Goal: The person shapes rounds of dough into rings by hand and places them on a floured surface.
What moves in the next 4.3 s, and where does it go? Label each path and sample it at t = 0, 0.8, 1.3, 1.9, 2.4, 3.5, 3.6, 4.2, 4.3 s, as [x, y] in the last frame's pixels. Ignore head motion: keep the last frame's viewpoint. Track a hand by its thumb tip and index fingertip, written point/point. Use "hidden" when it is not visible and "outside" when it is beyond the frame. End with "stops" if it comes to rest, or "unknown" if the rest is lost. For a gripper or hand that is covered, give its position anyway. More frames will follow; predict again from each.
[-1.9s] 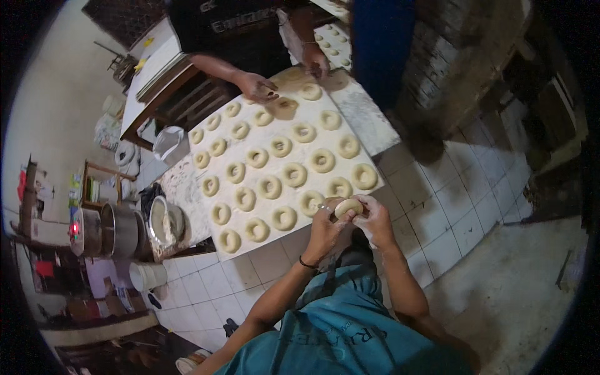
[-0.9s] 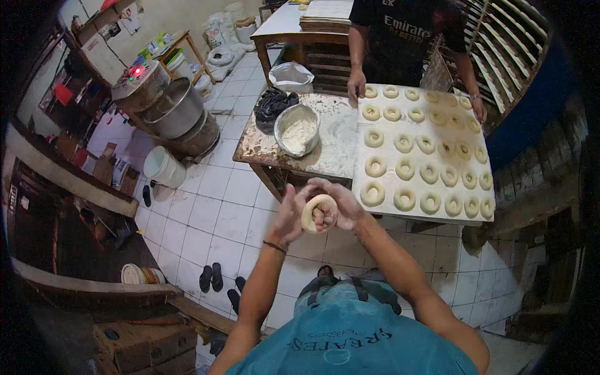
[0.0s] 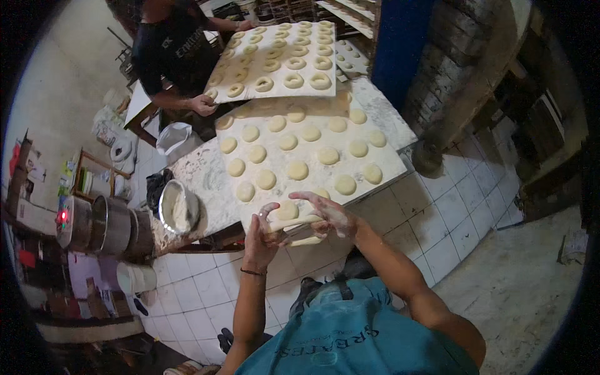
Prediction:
pale dough piece: [298, 232] [413, 175] [393, 163] stops
pale dough piece: [377, 138] [377, 138] [377, 138] [374, 145] [356, 151] [255, 246] [247, 224] [377, 160] [385, 148]
left hand: [253, 214]/[276, 202] [381, 169]/[402, 173] [384, 164]/[376, 153] [390, 183]/[389, 167] [354, 156]/[348, 150] [225, 224]/[255, 216] [207, 215]/[228, 203] [369, 141]/[368, 143] [377, 140]/[368, 134]
right hand: [314, 198]/[293, 200] [418, 164]/[415, 162] [408, 160]/[402, 162] [372, 151]/[374, 146] [356, 165]/[353, 154] [254, 214]/[242, 215] [273, 197]/[256, 198] [388, 155]/[378, 156] [393, 143]/[387, 145]

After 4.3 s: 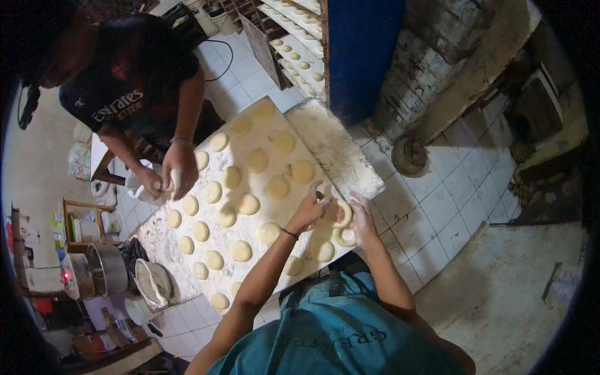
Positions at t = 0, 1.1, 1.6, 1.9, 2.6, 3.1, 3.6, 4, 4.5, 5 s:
pale dough piece: [339, 213] hidden [327, 203] stops
pale dough piece: [302, 172] [291, 206] [227, 298] [213, 331] [239, 264] [314, 193] [305, 170] stops
pale dough piece: [283, 142] [283, 142] [283, 142] [283, 142] [283, 142] [283, 142] [283, 142] [273, 172] [230, 290] [205, 335]
left hand: [330, 198]/[321, 184] [293, 212]/[288, 201] [224, 295]/[207, 287] [199, 337]/[198, 319] [204, 259]/[216, 251] [299, 169]/[298, 166] [304, 179]/[286, 162] [263, 200]/[246, 186] [241, 292]/[223, 276] [190, 336]/[189, 324]
right hand: [352, 200]/[347, 195] [298, 212]/[292, 195] [235, 296]/[230, 288] [213, 317]/[203, 307] [271, 218]/[246, 215] [335, 176]/[324, 178] [298, 142]/[300, 131] [277, 182]/[276, 170] [238, 274]/[230, 265] [205, 310]/[193, 305]

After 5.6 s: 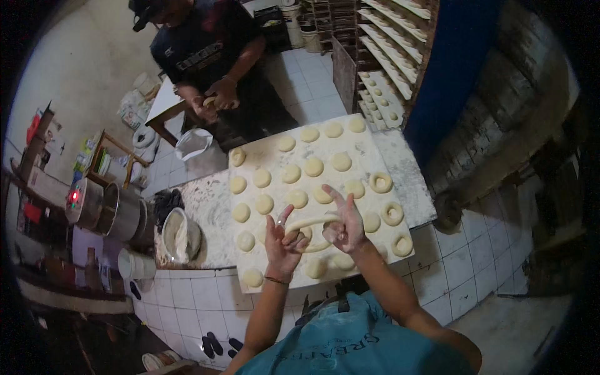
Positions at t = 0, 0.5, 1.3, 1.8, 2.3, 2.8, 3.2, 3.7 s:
pale dough piece: [311, 232] [373, 177] [370, 153] stops
pale dough piece: [356, 124] [356, 124] [357, 132] [333, 198] [265, 275] [303, 267] [365, 185] [358, 130]
left hand: [267, 217]/[291, 209] [358, 154]/[353, 154] [345, 187]/[329, 175] [332, 204]/[323, 186] [256, 276]/[249, 256] [282, 259]/[304, 250] [331, 180]/[341, 176] [352, 123]/[344, 121]
right hand: [347, 200]/[330, 196] [396, 165]/[384, 168] [356, 136]/[357, 130] [339, 205]/[335, 193] [279, 265]/[272, 253] [310, 221]/[292, 223] [384, 175]/[379, 176] [364, 123]/[364, 123]

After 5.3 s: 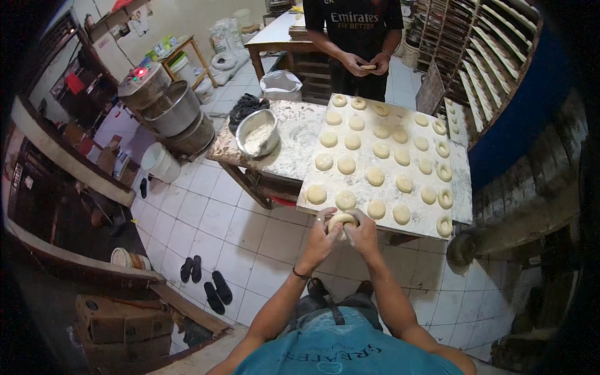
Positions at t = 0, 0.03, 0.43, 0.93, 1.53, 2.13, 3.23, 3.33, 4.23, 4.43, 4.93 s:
pale dough piece: [341, 222] [343, 223] [331, 218] [352, 239] [411, 254] [422, 220] stops
pale dough piece: [428, 195] [428, 195] [428, 195] [428, 195] [428, 195] [425, 195] [313, 189] [299, 187] [416, 206] [424, 205] [428, 193]
left hand: [345, 227]/[338, 210] [345, 229]/[337, 211] [327, 215]/[324, 192] [332, 223]/[350, 231] [413, 222]/[417, 231] [416, 236]/[420, 224] [307, 183]/[309, 173] [264, 177]/[285, 171] [411, 189]/[420, 204] [424, 187]/[418, 185] [422, 198]/[420, 179]
right hand: [347, 223]/[346, 213] [347, 222]/[345, 212] [339, 216]/[338, 205] [383, 207]/[371, 189] [423, 243]/[411, 239] [425, 196]/[424, 190] [321, 193]/[321, 183] [320, 181]/[317, 170] [421, 197]/[413, 196] [436, 207]/[428, 205] [426, 172]/[428, 165]

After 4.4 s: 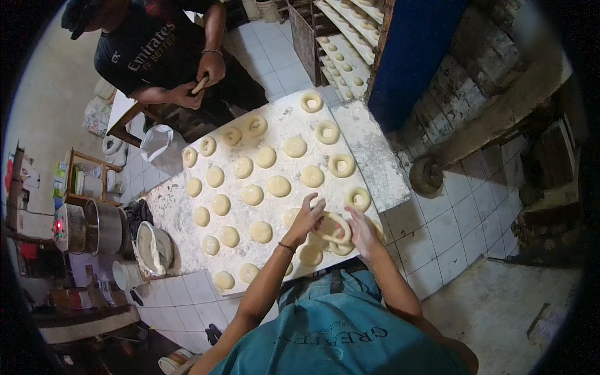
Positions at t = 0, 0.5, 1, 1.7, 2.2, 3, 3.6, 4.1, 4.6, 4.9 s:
pale dough piece: [332, 228] [331, 210] stops
pale dough piece: [311, 175] [312, 175] [271, 226] [196, 313] [232, 278] [315, 180] stops
pale dough piece: [295, 146] [295, 146] [295, 146] [295, 146] [295, 146] [295, 146] [280, 177] [225, 277] [225, 319] [261, 284]
left hand: [323, 203]/[319, 196] [326, 221]/[313, 199] [276, 227]/[262, 211] [177, 311]/[181, 297] [197, 249]/[214, 237] [307, 174]/[296, 163] [274, 195]/[259, 182] [222, 275]/[207, 262] [199, 315]/[214, 297] [228, 268]/[258, 260]
right hand: [352, 212]/[344, 209] [320, 176]/[319, 164] [278, 229]/[275, 215] [204, 294]/[190, 285] [252, 261]/[234, 249] [335, 164]/[335, 153] [284, 180]/[284, 171] [237, 274]/[230, 261] [215, 291]/[201, 285] [259, 248]/[246, 242]

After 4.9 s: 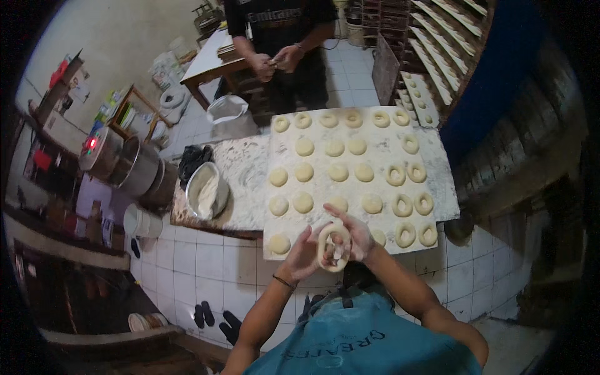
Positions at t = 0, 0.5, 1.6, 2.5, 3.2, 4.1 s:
pale dough piece: [334, 247] [389, 194] [385, 144] stops
pale dough piece: [377, 238] [377, 238] [359, 234] [236, 306] [260, 325] [379, 246]
left hand: [307, 222]/[333, 226] [380, 172]/[393, 180] [344, 235]/[339, 221] [226, 304]/[220, 288] [220, 293]/[247, 290] [371, 236]/[364, 224]
right hand: [341, 213]/[326, 207] [392, 178]/[385, 179] [360, 242]/[362, 231] [248, 300]/[245, 290] [287, 287]/[256, 278] [390, 231]/[389, 225]

